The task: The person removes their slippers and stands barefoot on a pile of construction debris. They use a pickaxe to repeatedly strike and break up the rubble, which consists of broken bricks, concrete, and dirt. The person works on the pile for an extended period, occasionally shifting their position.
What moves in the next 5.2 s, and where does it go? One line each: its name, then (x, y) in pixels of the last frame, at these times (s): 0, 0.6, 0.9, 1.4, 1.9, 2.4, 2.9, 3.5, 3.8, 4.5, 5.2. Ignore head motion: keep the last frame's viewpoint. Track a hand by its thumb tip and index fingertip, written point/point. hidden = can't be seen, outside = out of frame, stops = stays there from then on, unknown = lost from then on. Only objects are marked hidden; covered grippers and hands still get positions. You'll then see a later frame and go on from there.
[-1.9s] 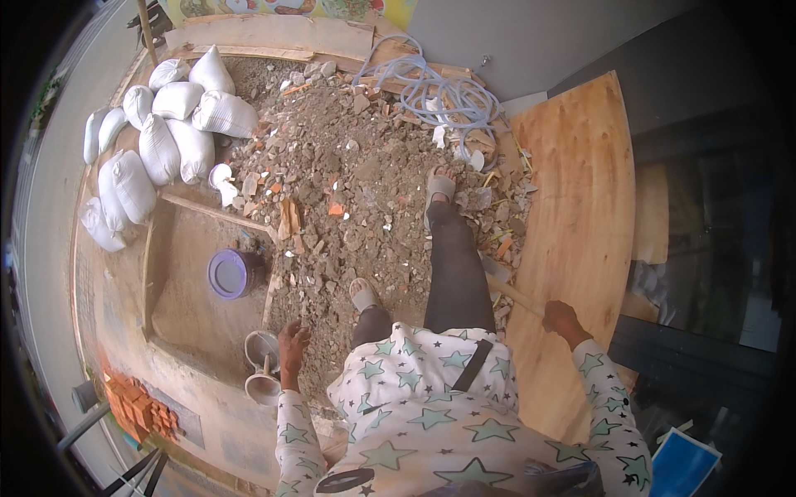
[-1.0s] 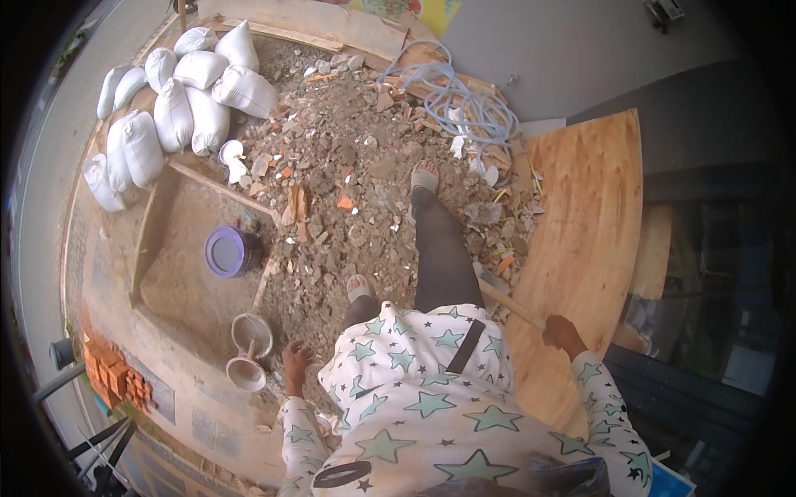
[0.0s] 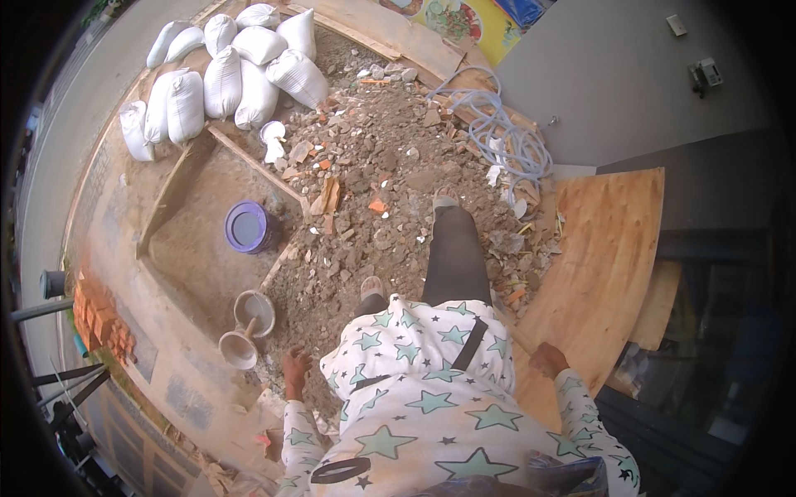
wooden-handled hoe: (519, 340) (532, 317) (551, 281) (527, 222) (525, 219) (523, 218) (529, 199) (545, 181) (553, 153) (458, 54) (365, 71)
left hand: (305, 352)/(302, 346) (300, 320)/(297, 314) (289, 298)/(285, 292) (306, 315)/(302, 310) (332, 335)/(326, 331) (303, 269)/(297, 268) (345, 108)/(339, 111) (356, 148)/(348, 153) (341, 166)/(335, 169) (341, 143)/(335, 150) (346, 79)/(353, 81)
right hand: (532, 361)/(539, 361) (560, 340)/(560, 332) (607, 315)/(600, 299) (573, 262)/(574, 254) (569, 261)/(571, 257) (567, 267)/(569, 263) (578, 230)/(577, 230) (575, 199)/(576, 201) (590, 161)/(588, 165) (520, 58)/(513, 59) (434, 24)/(416, 29)

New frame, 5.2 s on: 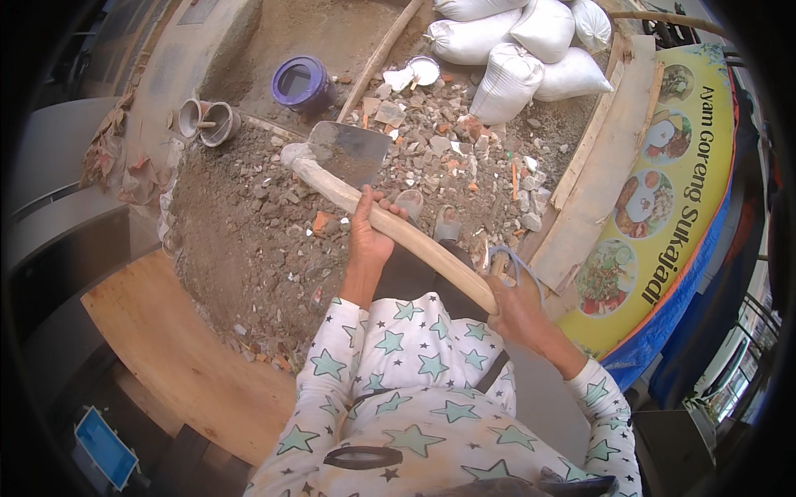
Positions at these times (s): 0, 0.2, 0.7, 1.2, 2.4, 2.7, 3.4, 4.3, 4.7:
wooden-handled hoe: (379, 220) (366, 262) (375, 321) (374, 321) (379, 301) (391, 284) (418, 279) (380, 198) (448, 180)
left hand: (365, 191)/(376, 198) (317, 233)/(328, 240) (302, 321)/(313, 321) (317, 314)/(326, 316) (322, 310)/(330, 312) (333, 293)/(340, 296) (387, 275)/(383, 274) (407, 198)/(404, 202) (481, 187)/(472, 190)
right hand: (497, 317)/(488, 285) (515, 302)/(506, 274) (528, 290)/(518, 279) (529, 302)/(521, 294) (509, 259)/(502, 250) (516, 242)/(510, 233) (540, 244)/(536, 236) (460, 245)/(456, 242) (526, 239)/(520, 235)

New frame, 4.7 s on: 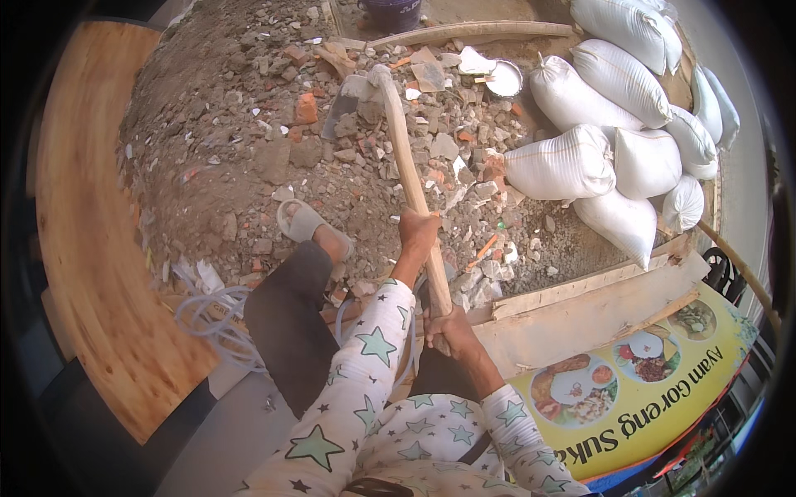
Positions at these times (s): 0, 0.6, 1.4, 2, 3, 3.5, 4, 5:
wooden-handled hoe: (409, 178) (420, 251) (337, 111) (392, 193) (398, 122) (395, 151) (433, 229) (297, 185)
left hand: (439, 221)/(426, 216) (458, 265)/(453, 269) (365, 143)/(352, 143) (415, 195)/(408, 198) (425, 168)/(412, 163) (408, 176)/(397, 172) (462, 251)/(455, 251) (324, 190)/(321, 194)
right hand: (430, 328)/(427, 316) (510, 395)/(516, 380) (371, 228)/(375, 222) (460, 339)/(462, 326) (417, 248)/(423, 238) (419, 279)/(421, 269) (474, 378)/(479, 365) (376, 314)/(376, 298)

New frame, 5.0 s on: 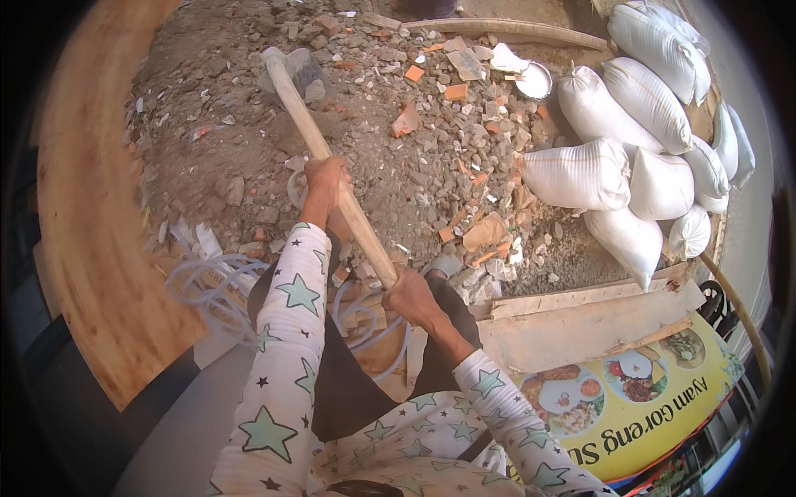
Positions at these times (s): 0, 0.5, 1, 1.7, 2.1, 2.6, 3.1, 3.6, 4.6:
wooden-handled hoe: (320, 152) (417, 202) (449, 252) (315, 149) (364, 213) (414, 258) (418, 287) (199, 212) (328, 211)
left hand: (346, 161)/(342, 166) (433, 220)/(426, 219) (479, 291)/(470, 290) (334, 141)/(328, 145) (380, 209)/(376, 211) (436, 260)/(429, 262) (461, 308)/(454, 312) (240, 202)/(237, 208) (360, 214)/(356, 219)
right hand: (386, 298)/(386, 281) (447, 367)/(448, 352) (475, 404)/(483, 390) (390, 295)/(393, 283) (421, 369)/(422, 354) (470, 406)/(473, 394) (514, 410)/(518, 399) (388, 288)/(385, 271) (432, 347)/(432, 332)

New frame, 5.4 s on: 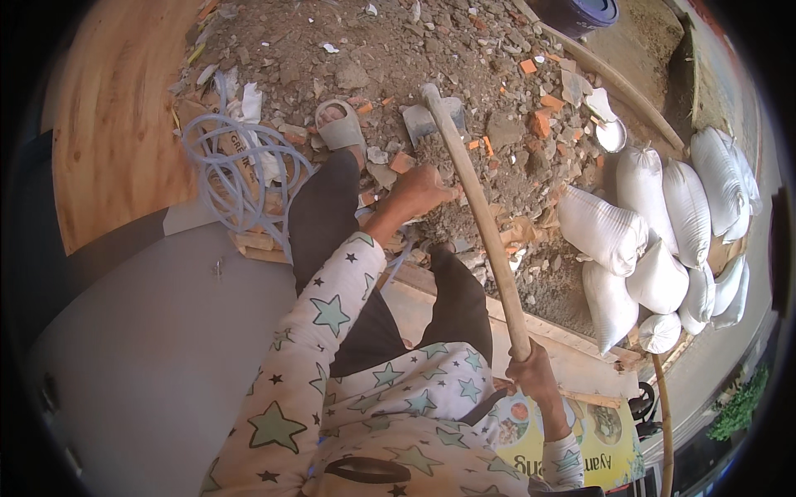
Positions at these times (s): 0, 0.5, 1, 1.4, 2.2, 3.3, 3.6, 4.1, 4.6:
wooden-handled hoe: (478, 203) (492, 189) (495, 175) (494, 175) (479, 175) (475, 169) stops
coiled pale blue hose: (246, 178) (246, 178) (246, 178) (246, 178) (238, 203) (253, 215) (274, 221) (278, 211) (287, 209)
left hand: (452, 194)/(433, 193) (338, 233)/(327, 230) (368, 234)/(350, 227) (372, 234)/(356, 225) (375, 262)/(376, 255) (257, 295)/(254, 300) (173, 290)/(177, 302) (275, 230)/(273, 230) (393, 249)/(389, 246)
right hand: (506, 370)/(514, 356) (545, 358)/(547, 346) (553, 353)/(556, 338) (547, 359)/(550, 343) (538, 343)/(542, 334) (551, 339)/(551, 321) (549, 341)/(549, 323) (540, 337)/(542, 321) (542, 339)/(546, 314)

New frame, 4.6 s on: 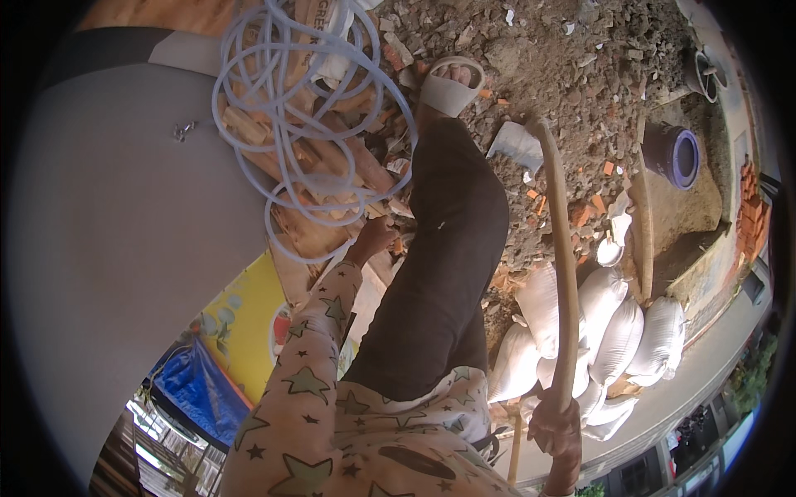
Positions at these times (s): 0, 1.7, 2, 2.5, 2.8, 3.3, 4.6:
wooden-handled hoe: (562, 246) (612, 293) (601, 258) (593, 233) (596, 229) (599, 228) (601, 236)
coiled pale blue hose: (308, 124) (308, 124) (308, 124) (308, 124) (308, 124) (319, 118) (302, 108)
left hand: (395, 233)/(389, 224) (350, 276)/(349, 272) (364, 244)/(356, 234) (373, 213)/(366, 201) (367, 207)/(363, 192) (371, 215)/(364, 196) (315, 249)/(309, 238)
right hand: (543, 419)/(544, 396) (627, 380)/(635, 362) (631, 377)/(637, 358) (618, 378)/(623, 361) (619, 379)/(624, 361) (619, 374)/(624, 357) (633, 370)/(640, 349)

